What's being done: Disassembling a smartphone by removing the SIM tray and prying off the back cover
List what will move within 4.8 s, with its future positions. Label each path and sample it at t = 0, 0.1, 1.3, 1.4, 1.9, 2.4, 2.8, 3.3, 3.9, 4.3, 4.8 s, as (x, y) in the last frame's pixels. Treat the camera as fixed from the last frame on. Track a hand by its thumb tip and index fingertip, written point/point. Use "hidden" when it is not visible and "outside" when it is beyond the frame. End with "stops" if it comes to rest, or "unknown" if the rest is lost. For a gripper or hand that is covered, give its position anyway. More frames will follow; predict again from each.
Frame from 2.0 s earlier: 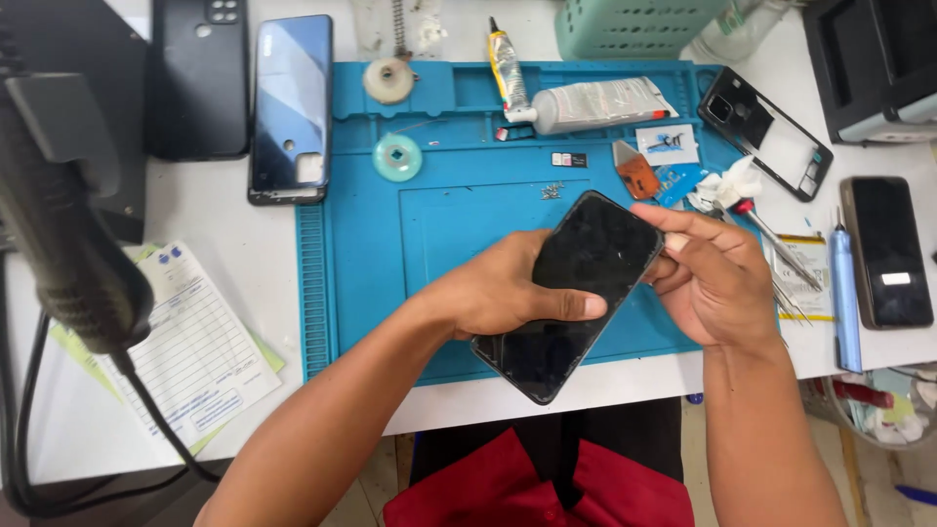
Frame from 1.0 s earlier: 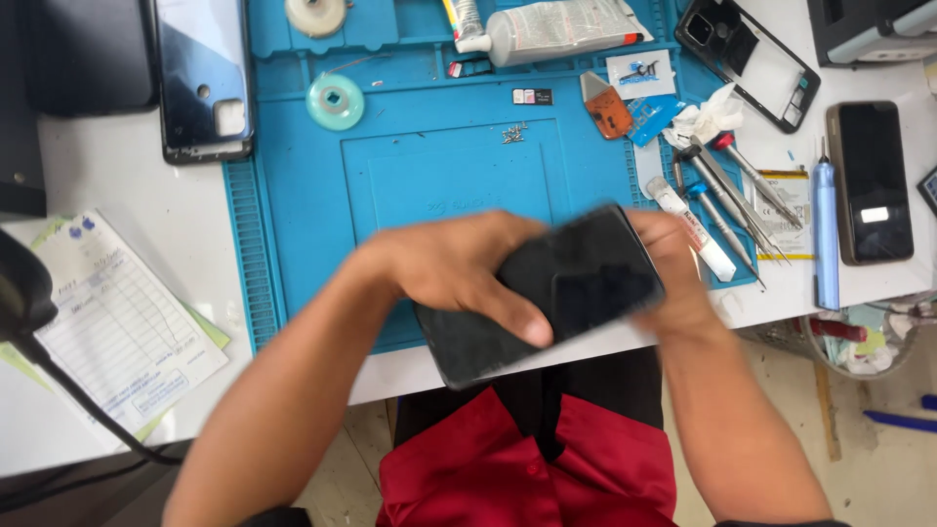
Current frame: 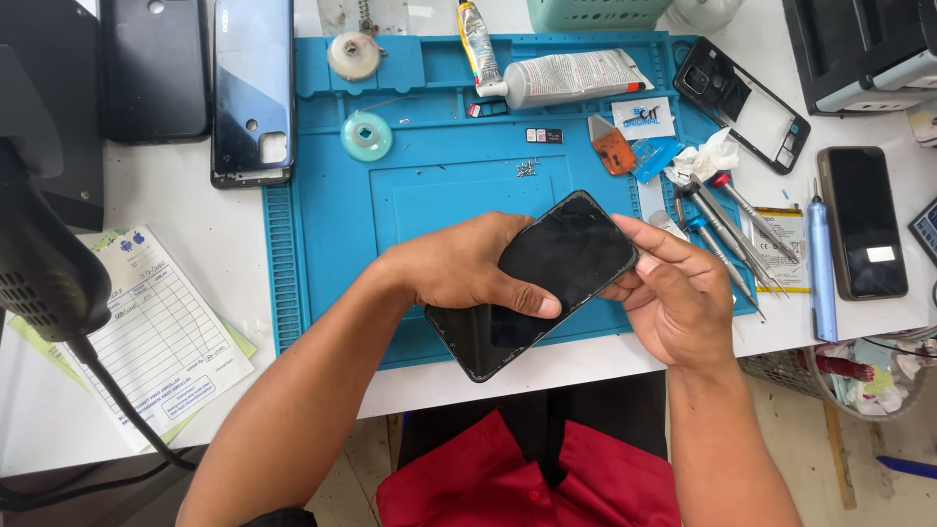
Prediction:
black realme smartphone: (533, 285) (531, 286) (566, 191) (543, 201) (538, 206) (535, 199) (537, 200) (547, 209) (552, 213) (551, 208) (522, 209)
left hand: (561, 313)/(548, 271) (560, 315)/(548, 271) (558, 208)/(570, 198) (547, 200)/(551, 184) (544, 203)/(546, 200) (538, 199)/(551, 191) (535, 197)/(549, 189) (547, 210)/(560, 201) (546, 212)/(560, 201) (546, 202)/(559, 197) (520, 183)/(521, 174)
right hand: (643, 267)/(616, 220) (642, 268)/(614, 222) (652, 265)/(661, 204) (634, 276)/(649, 213) (611, 289)/(627, 207) (617, 272)/(626, 189) (632, 260)/(633, 185) (643, 260)/(642, 205) (661, 247)/(644, 207) (656, 248)/(643, 208) (614, 277)/(616, 240)

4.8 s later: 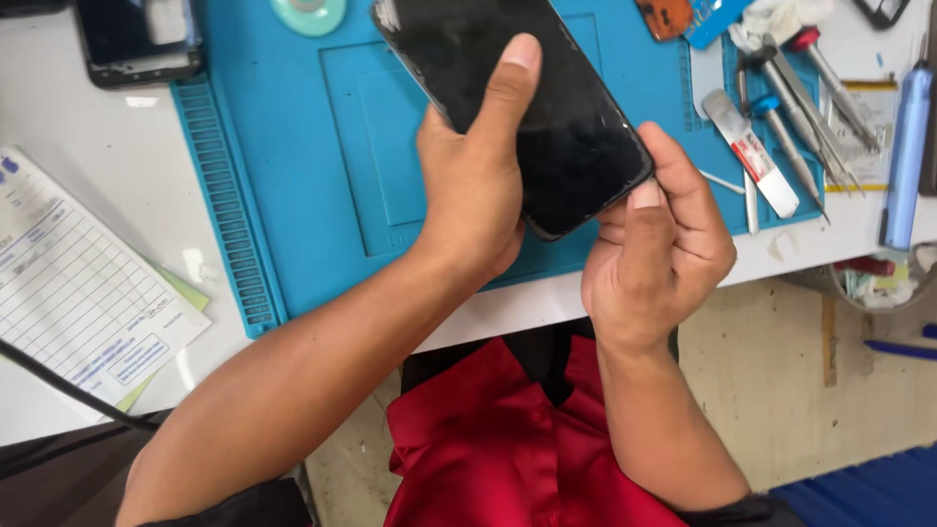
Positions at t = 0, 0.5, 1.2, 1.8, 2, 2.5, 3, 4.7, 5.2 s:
black realme smartphone: (524, 97) (526, 96) (518, 82) (532, 97) (557, 113) (523, 67) (526, 72) (554, 120) (578, 120)
left hand: (521, 52)/(521, 41) (521, 46)/(524, 27) (525, 49)/(523, 30) (549, 46)/(555, 62) (572, 69)/(576, 86) (545, 35)/(548, 51) (564, 52)/(553, 73) (580, 79)/(560, 56) (604, 74)/(576, 73)
right hand: (651, 188)/(655, 136) (637, 197)/(662, 124) (661, 177)/(653, 129) (646, 211)/(630, 138) (623, 198)/(623, 169) (645, 207)/(632, 139) (636, 211)/(623, 147) outside unknown

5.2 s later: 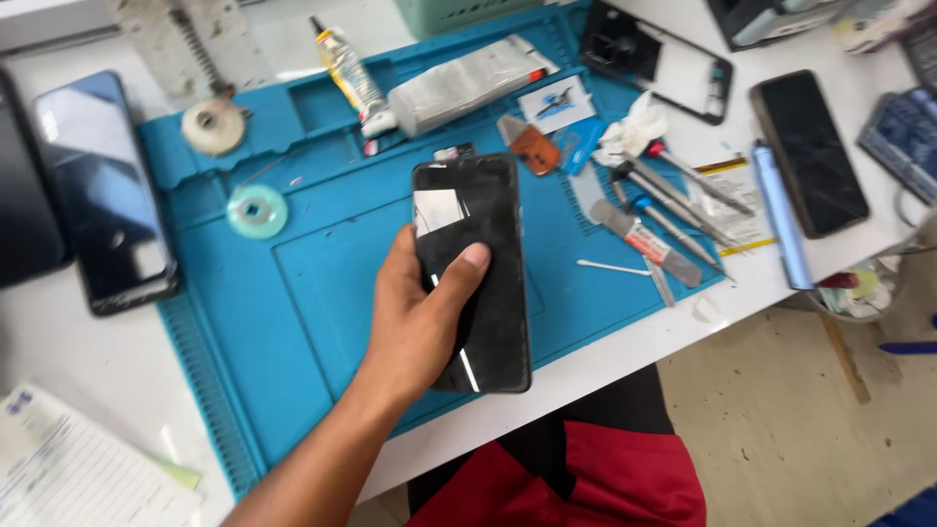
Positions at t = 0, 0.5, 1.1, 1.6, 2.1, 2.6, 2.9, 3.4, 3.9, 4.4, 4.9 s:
black realme smartphone: (473, 274) (437, 249) (450, 225) (450, 221) (461, 221) (478, 236) (490, 234) (496, 236) (496, 235) (503, 244) (498, 246)
left hand: (480, 242)/(466, 237) (438, 242)/(421, 232) (495, 286)/(382, 184) (503, 331)/(373, 199) (498, 344)/(383, 193) (507, 352)/(402, 195) (506, 353)/(412, 198) (515, 363)/(416, 198) (518, 346)/(421, 196) stops

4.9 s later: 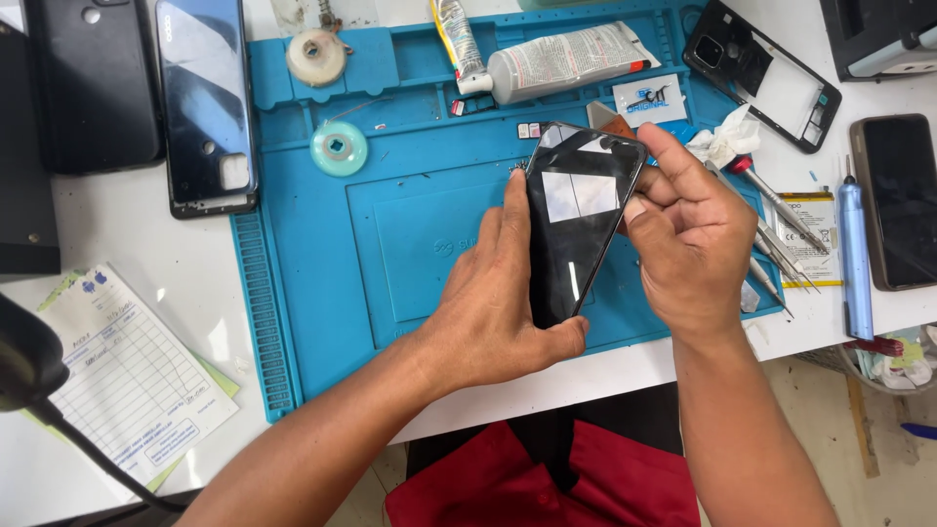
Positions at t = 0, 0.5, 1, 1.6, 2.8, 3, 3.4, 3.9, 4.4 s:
black realme smartphone: (577, 222) (582, 225) (585, 236) (591, 245) (593, 256) (575, 243) (526, 233) (527, 241) (522, 247)
silver phone back cover with black interior: hidden hidden hidden hidden (613, 263) (599, 253) (548, 234) (557, 241) (562, 249)
left hand: (580, 324)/(514, 166) (578, 332)/(522, 172) (573, 345)/(532, 178) (569, 358)/(543, 184) (570, 338)/(550, 197) (570, 324)/(552, 196) (530, 299)/(575, 253) (533, 317)/(580, 257) (526, 321)/(568, 278)
right hand: (630, 199)/(646, 127) (649, 177)/(643, 147) (666, 183)/(652, 168) (672, 198)/(645, 170) (685, 212)/(665, 147) (628, 301)/(655, 176) (526, 395)/(565, 269) (531, 381)/(571, 267) (529, 379)/(571, 279)

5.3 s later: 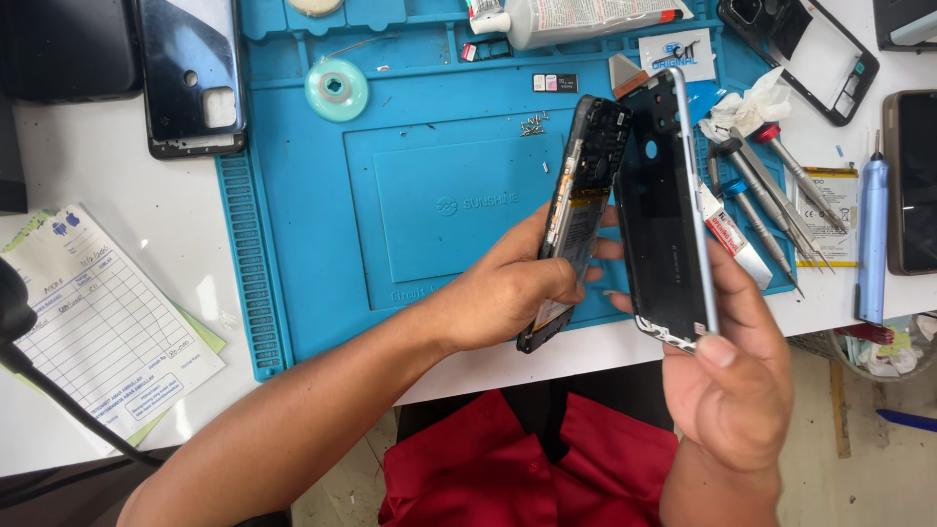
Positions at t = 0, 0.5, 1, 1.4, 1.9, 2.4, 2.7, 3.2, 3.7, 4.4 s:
black realme smartphone: (577, 220) (582, 234) (585, 234) (573, 224) (576, 216) (581, 220) (581, 220) (576, 213) (559, 197) (569, 208)
silver phone back cover with black interior: (666, 209) (661, 217) (659, 216) (671, 207) (704, 197) (687, 199) (688, 200) (692, 201) (760, 188) (809, 193)
left hand: (572, 286)/(616, 208) (609, 300)/(605, 171) (606, 296)/(595, 166) (587, 288)/(599, 176) (569, 281)/(617, 223) (575, 266)/(605, 163) (574, 257)/(607, 164) (563, 239)/(598, 169) (518, 194)/(605, 186) (519, 191)/(619, 181)
right hand: (706, 340)/(696, 239) (731, 346)/(706, 238) (732, 346)/(703, 239) (747, 329)/(713, 237) (782, 314)/(737, 214) (771, 310)/(725, 207) (772, 313)/(727, 206) (775, 314)/(732, 211) (825, 300)/(789, 202) (806, 294)/(843, 227)

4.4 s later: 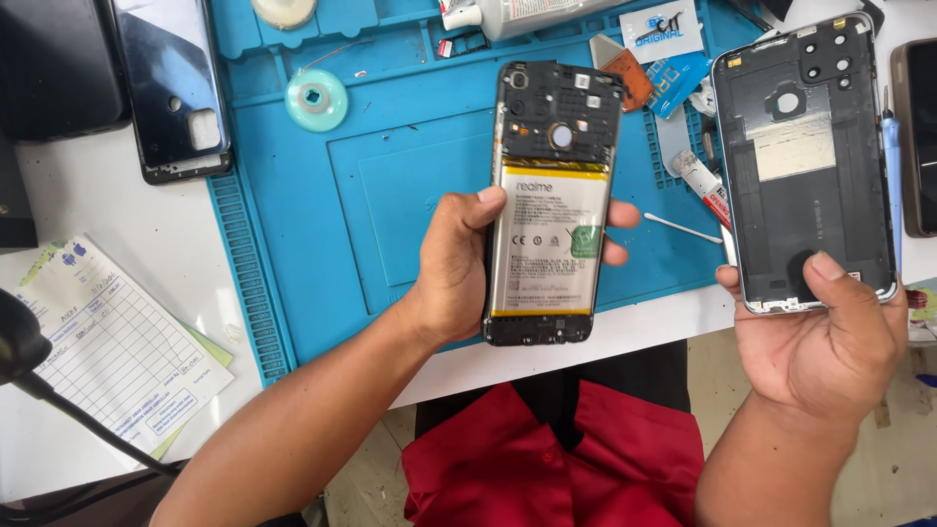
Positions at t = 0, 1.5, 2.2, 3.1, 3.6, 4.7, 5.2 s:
black realme smartphone: (552, 202) (363, 88) (418, 119) (469, 136) (463, 134) (485, 152) (475, 147)
silver phone back cover with black interior: (805, 164) (744, 73) (703, 84) (636, 138) (622, 132) stops
left hand: (497, 190)/(603, 170) (387, 111)/(390, 37) (416, 126)/(456, 55) (443, 143)/(530, 88) (441, 144)/(526, 86) (459, 150)/(541, 105) (451, 143)/(529, 102)
right hand: (810, 269)/(848, 196) (819, 66)/(850, 15) (758, 85)/(830, 30) (653, 174)/(678, 124) (558, 414)/(563, 375) (562, 198)/(557, 152) (551, 165)/(545, 155)

